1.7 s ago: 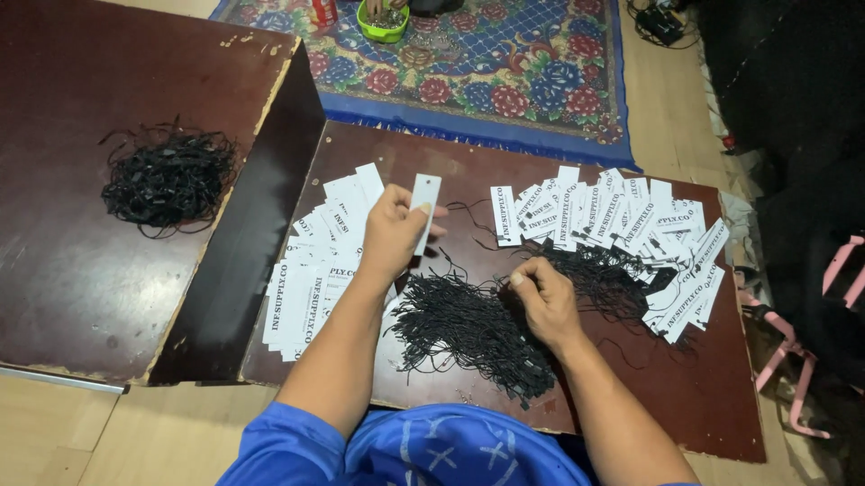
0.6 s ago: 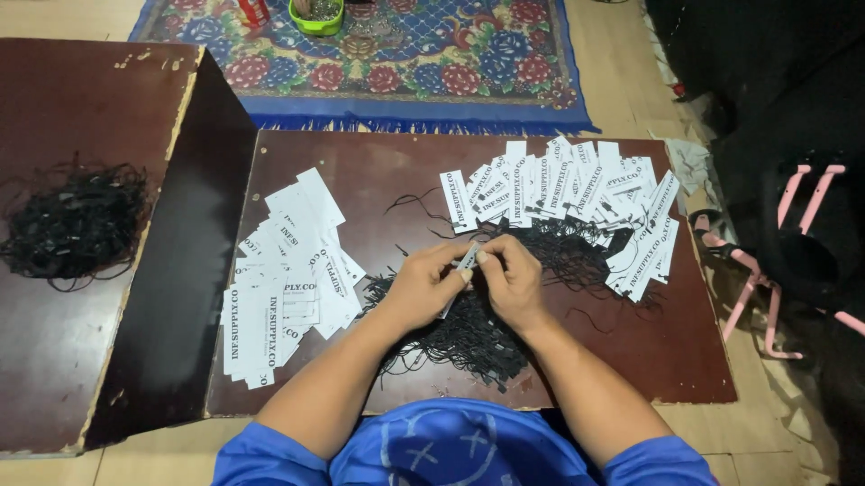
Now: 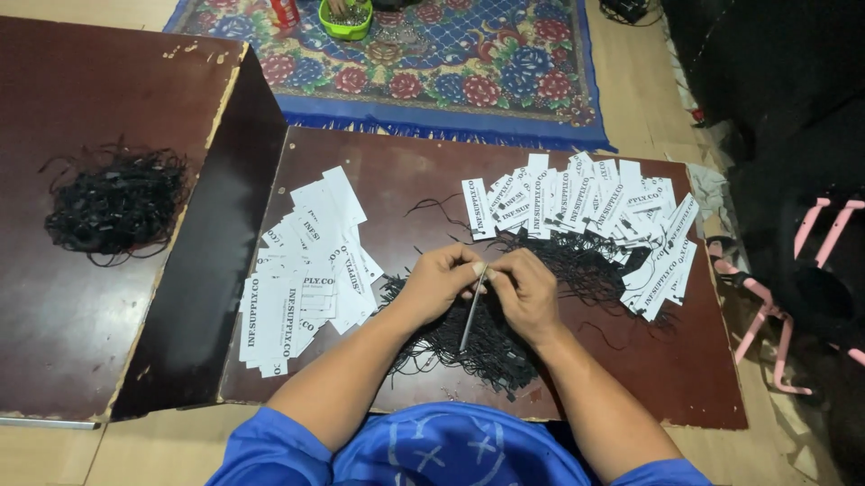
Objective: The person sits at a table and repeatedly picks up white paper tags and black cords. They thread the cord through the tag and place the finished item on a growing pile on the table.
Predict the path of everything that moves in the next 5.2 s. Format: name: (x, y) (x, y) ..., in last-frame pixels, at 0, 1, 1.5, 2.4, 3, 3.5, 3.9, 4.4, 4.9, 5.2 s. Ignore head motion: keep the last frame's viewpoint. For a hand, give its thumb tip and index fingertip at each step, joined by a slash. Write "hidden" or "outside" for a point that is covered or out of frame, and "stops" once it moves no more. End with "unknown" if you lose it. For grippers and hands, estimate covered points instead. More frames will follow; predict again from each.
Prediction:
white paper tag: (472, 311) (472, 250) (485, 237) (601, 194) (621, 196) stops
black cord: (482, 275) (464, 257) (452, 239) (566, 243) (605, 247) hidden hidden hidden hidden hidden
left hand: (480, 268)/(484, 269) (434, 224)/(435, 227) (398, 206)/(398, 209) (425, 221)/(423, 222) (413, 218)/(417, 218) (448, 246)/(453, 240) (454, 249)/(459, 245) (474, 277)/(478, 267) (493, 302)/(500, 280) (495, 307)/(504, 277)
right hand: (491, 268)/(489, 273) (494, 268)/(494, 265) (503, 260)/(506, 257) (576, 234)/(585, 235) (630, 237)/(645, 220) (524, 297)/(526, 294) (527, 291)/(534, 298) (531, 293)/(527, 294) (531, 293)/(526, 289) (511, 294)/(507, 289)

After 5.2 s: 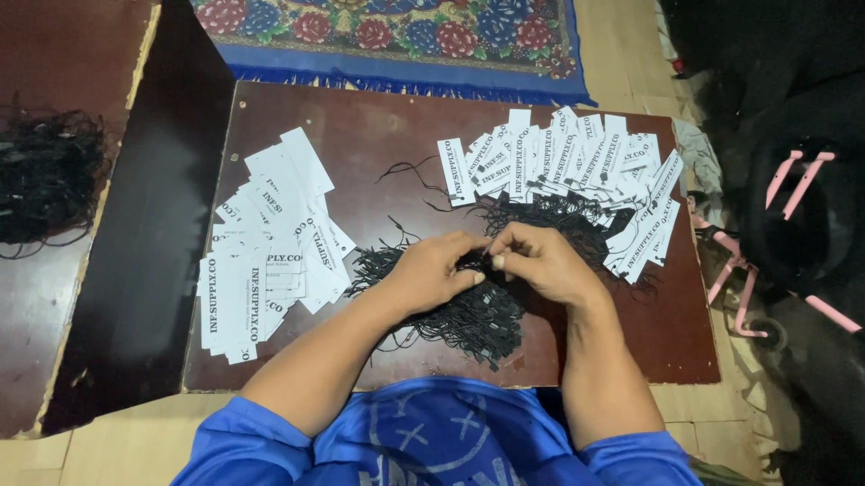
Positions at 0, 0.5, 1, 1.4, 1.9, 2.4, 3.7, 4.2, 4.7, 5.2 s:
black cord: (487, 262) (496, 256) (503, 242) (485, 217) (449, 230) (459, 242) (457, 232) stops
left hand: (478, 277)/(487, 245) (470, 266)/(471, 260) (460, 257)/(460, 256) (415, 223)/(412, 224) (434, 219)/(431, 221) (463, 243)/(459, 243) (444, 225)/(438, 226) stops
right hand: (494, 263)/(490, 257) (515, 246)/(516, 237) (538, 231)/(538, 222) (554, 219)/(557, 211) (463, 249)/(463, 217) (458, 253)/(459, 252) (472, 238)/(473, 244) stops

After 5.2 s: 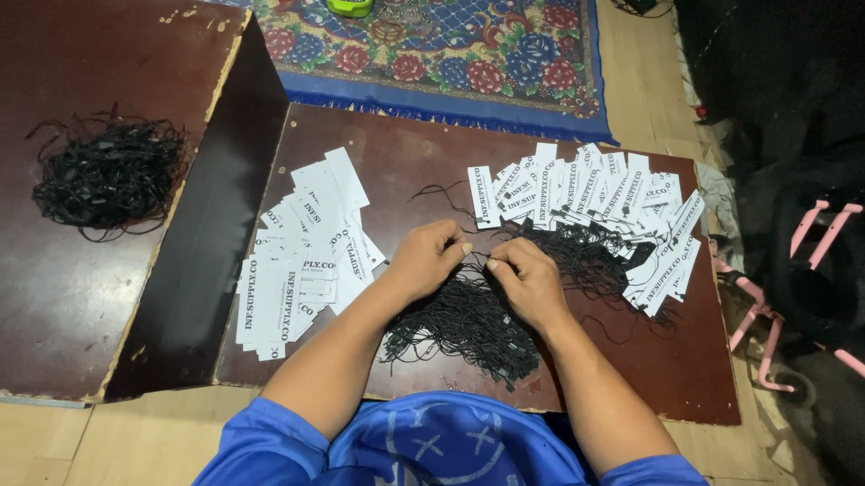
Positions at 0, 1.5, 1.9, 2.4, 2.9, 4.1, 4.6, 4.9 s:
left hand: (465, 248)/(461, 251) (462, 248)/(458, 249) (462, 248)/(457, 250) (471, 255)/(462, 258) (474, 255)/(466, 258) (478, 265)/(475, 265) stops
right hand: (492, 260)/(491, 265) (480, 273)/(487, 242) (480, 273)/(486, 243) (482, 271)/(488, 243) (479, 268)/(479, 254) (484, 268)/(485, 269) stops

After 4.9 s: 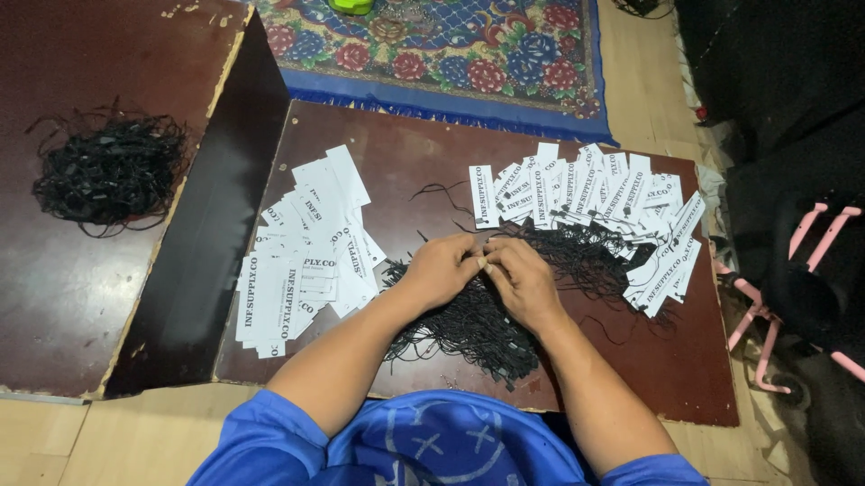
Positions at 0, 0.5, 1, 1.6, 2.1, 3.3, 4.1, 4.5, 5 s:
black cord: (482, 262) (477, 249) (475, 253) (477, 255) (477, 254) (477, 257) (479, 255) (492, 256) (502, 253)
white paper tag: hidden hidden hidden hidden hidden (352, 213) (409, 187) (489, 235) (481, 245)
left hand: (480, 262)/(477, 262) (463, 231)/(460, 231) (355, 216)/(338, 207) (328, 214)/(320, 215) (314, 218)/(312, 220) (328, 197)/(324, 198) (378, 208)/(375, 193) (461, 256)/(473, 234) (451, 261)/(470, 242)
right hand: (485, 263)/(486, 265) (485, 261)/(488, 263) (484, 262)/(486, 264) (485, 263)/(487, 266) (483, 263)/(482, 265) (486, 264)/(487, 265) (485, 260)/(485, 263) (495, 255)/(494, 256) (505, 249)/(504, 252)

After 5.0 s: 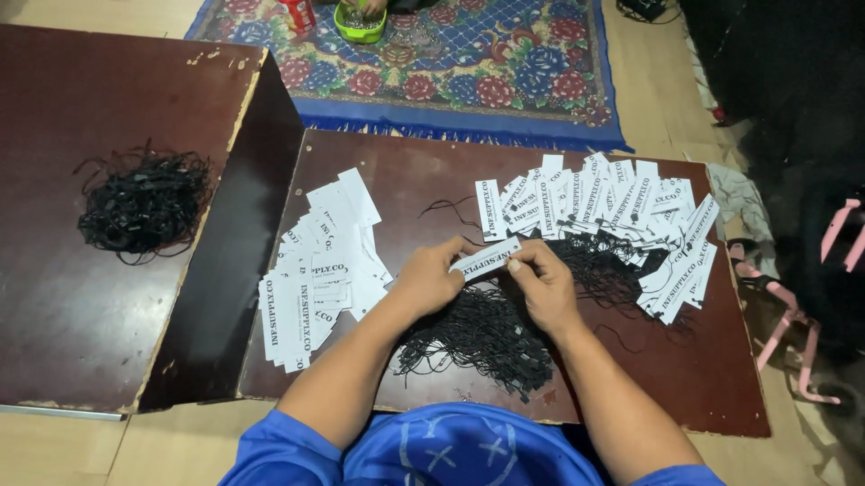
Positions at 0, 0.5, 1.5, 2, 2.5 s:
black cord: (508, 266) (493, 275) stops
white paper tag: (487, 259) (472, 284) stops
left hand: (458, 275)/(475, 256) (481, 262)/(491, 264) (482, 263)/(491, 242) (483, 269)/(495, 246) (485, 275)/(497, 250)
right hand: (511, 262)/(509, 264) (494, 273)/(491, 278) (501, 265)/(500, 268) stops

